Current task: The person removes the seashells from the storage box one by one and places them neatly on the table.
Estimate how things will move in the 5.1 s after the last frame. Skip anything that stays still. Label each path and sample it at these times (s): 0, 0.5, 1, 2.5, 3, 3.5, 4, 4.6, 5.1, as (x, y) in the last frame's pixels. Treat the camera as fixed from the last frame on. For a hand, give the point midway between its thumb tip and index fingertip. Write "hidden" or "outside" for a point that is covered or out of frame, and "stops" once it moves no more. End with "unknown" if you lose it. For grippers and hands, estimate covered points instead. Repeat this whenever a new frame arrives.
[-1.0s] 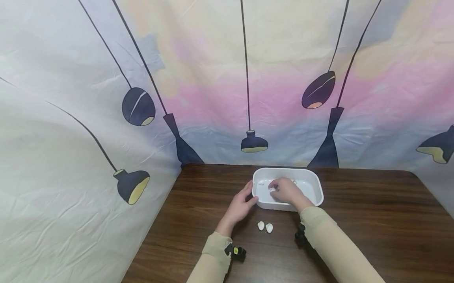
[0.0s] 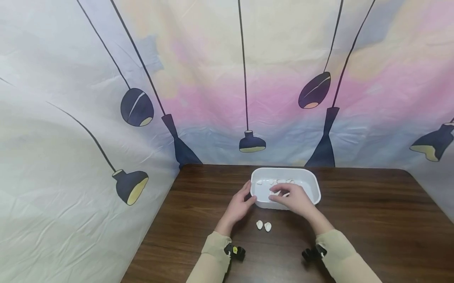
white seashell: (272, 193) (275, 220) (277, 228) stops
right hand: (265, 195) (269, 222) (271, 232) (269, 232) (270, 231) (270, 229) (270, 226) (273, 219) (276, 212)

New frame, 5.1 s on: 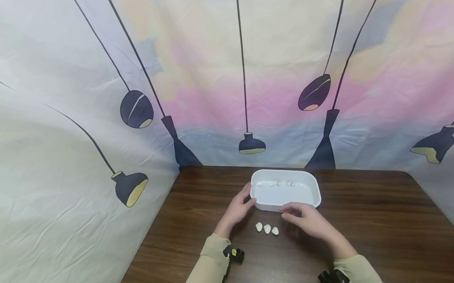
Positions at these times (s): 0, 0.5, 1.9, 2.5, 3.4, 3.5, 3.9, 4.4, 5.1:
white seashell: (260, 184) (260, 184) (260, 184) (259, 184) (256, 188) (256, 188) (259, 187) (270, 188) (282, 205)
right hand: (276, 214) (278, 204) (257, 189) (255, 184) (252, 189) (252, 190) (254, 187) (263, 188) (276, 207)

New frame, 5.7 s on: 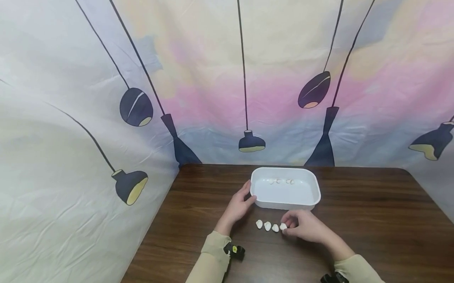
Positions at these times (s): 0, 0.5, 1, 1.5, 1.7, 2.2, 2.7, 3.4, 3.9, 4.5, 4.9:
right hand: (278, 230) (279, 232) (278, 232) (277, 232) (278, 232) (277, 232) (278, 232) (284, 209) (280, 198) (272, 203) (274, 206)

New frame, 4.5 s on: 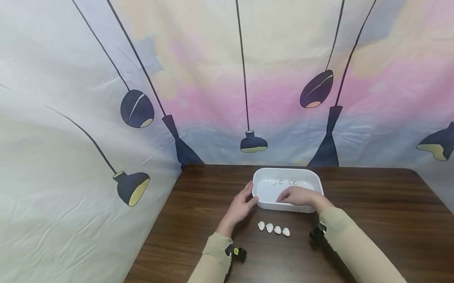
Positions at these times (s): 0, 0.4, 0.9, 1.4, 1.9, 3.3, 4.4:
small white seashell: (285, 199) (285, 198) (285, 197) (286, 196) (287, 198) (295, 220) (294, 233)
right hand: (274, 204) (276, 207) (278, 201) (280, 195) (280, 201) (290, 223) (288, 236)

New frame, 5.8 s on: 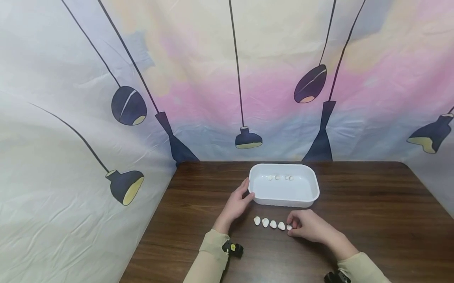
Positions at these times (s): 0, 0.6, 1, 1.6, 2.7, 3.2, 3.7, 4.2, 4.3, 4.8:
right hand: (283, 231) (285, 231) (284, 224) (270, 184) (267, 182) (264, 179) (263, 184) stops

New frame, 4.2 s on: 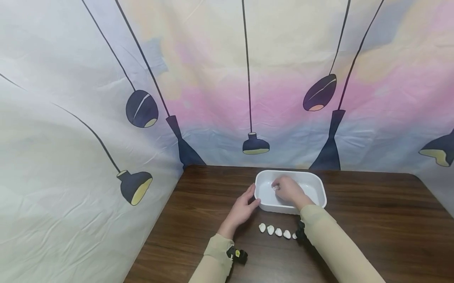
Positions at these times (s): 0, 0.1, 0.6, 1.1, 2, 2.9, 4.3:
white seashell: (275, 188) (275, 187) (275, 188) (277, 186) (300, 207) (303, 232) (303, 236)
right hand: (270, 190) (271, 190) (269, 190) (272, 187) (293, 209) (296, 235) (298, 240)

